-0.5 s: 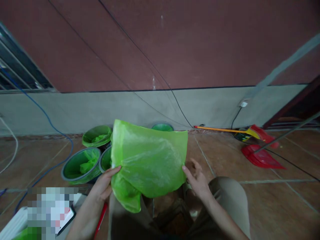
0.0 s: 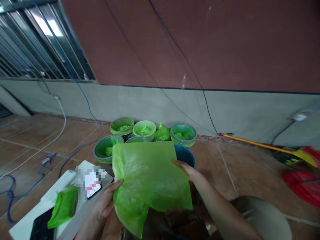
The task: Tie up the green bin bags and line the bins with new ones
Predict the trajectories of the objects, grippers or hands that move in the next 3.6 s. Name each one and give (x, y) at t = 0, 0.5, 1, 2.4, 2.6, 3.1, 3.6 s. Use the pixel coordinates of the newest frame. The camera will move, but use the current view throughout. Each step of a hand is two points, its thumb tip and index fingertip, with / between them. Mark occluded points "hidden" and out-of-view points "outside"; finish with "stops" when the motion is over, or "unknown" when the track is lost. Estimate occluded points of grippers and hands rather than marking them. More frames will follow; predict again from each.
green plastic bin bag: (150, 180) (156, 189) (163, 189) (167, 173) (166, 168) (153, 192) (152, 191)
left hand: (127, 184)/(130, 178) (121, 186)/(122, 183) (122, 167)/(121, 158) (124, 154)/(124, 153) (118, 150)/(115, 149) (120, 167)/(117, 167) unknown

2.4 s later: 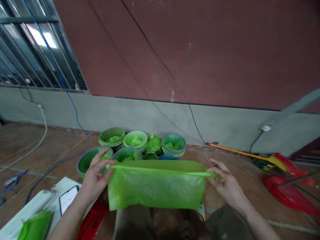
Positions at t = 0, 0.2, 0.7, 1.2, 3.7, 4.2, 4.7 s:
green plastic bin bag: (158, 185) (156, 179) (144, 209) (142, 209) (171, 173) (172, 167) (171, 166)
left hand: (114, 166)/(113, 165) (108, 162)/(105, 161) (109, 182)/(105, 182) unknown
right hand: (209, 176)/(207, 175) (212, 167)/(210, 167) (184, 176)/(181, 175) (165, 188)/(165, 193) (178, 172)/(176, 174) (180, 164)/(180, 167) unknown

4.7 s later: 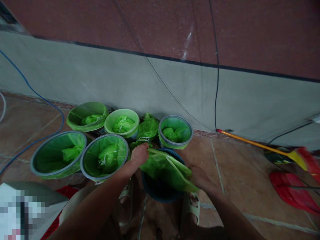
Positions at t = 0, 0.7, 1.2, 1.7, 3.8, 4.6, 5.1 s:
green plastic bin bag: (167, 170) (164, 167) (166, 175) (163, 183) (171, 181) (172, 185) (161, 180)
left hand: (146, 151)/(147, 148) (155, 162)/(155, 153) (159, 169)/(155, 171) (159, 181)/(155, 181) (155, 151)/(155, 151) (147, 151)/(148, 152) (149, 150)/(149, 152)

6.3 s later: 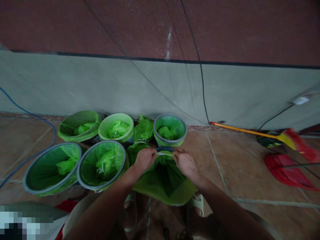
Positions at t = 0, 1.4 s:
green plastic bin bag: (164, 180) (174, 181)
left hand: (156, 155)/(155, 157) (148, 152)/(149, 153)
right hand: (174, 157)/(173, 157) (192, 162)/(190, 158)

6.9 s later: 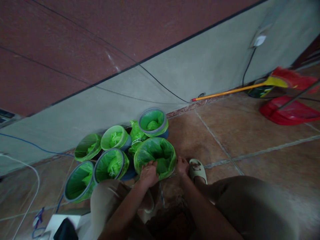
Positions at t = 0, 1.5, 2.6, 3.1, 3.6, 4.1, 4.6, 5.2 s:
green plastic bin bag: (156, 157) (156, 160) (157, 162) (160, 164) (160, 164) (158, 164) (156, 166) (161, 167)
left hand: (158, 176)/(159, 164) (172, 170)/(173, 171) (169, 186)/(170, 180) (163, 178)/(164, 168) (176, 172)/(177, 172) (166, 166)/(168, 165) (169, 150)/(169, 151) (164, 148)/(164, 149)

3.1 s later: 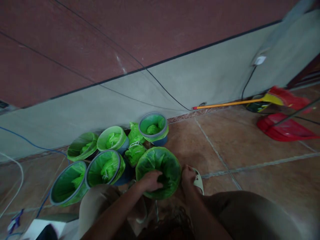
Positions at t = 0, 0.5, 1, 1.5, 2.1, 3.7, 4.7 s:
green plastic bin bag: (159, 171) (158, 171) (156, 170) (155, 172) (159, 173) (157, 179) (160, 179)
left hand: (161, 186)/(162, 175) (175, 180)/(175, 180) (165, 173)/(166, 172) (168, 157)/(169, 157) (163, 154)/(163, 155) (152, 153)/(154, 154) unknown

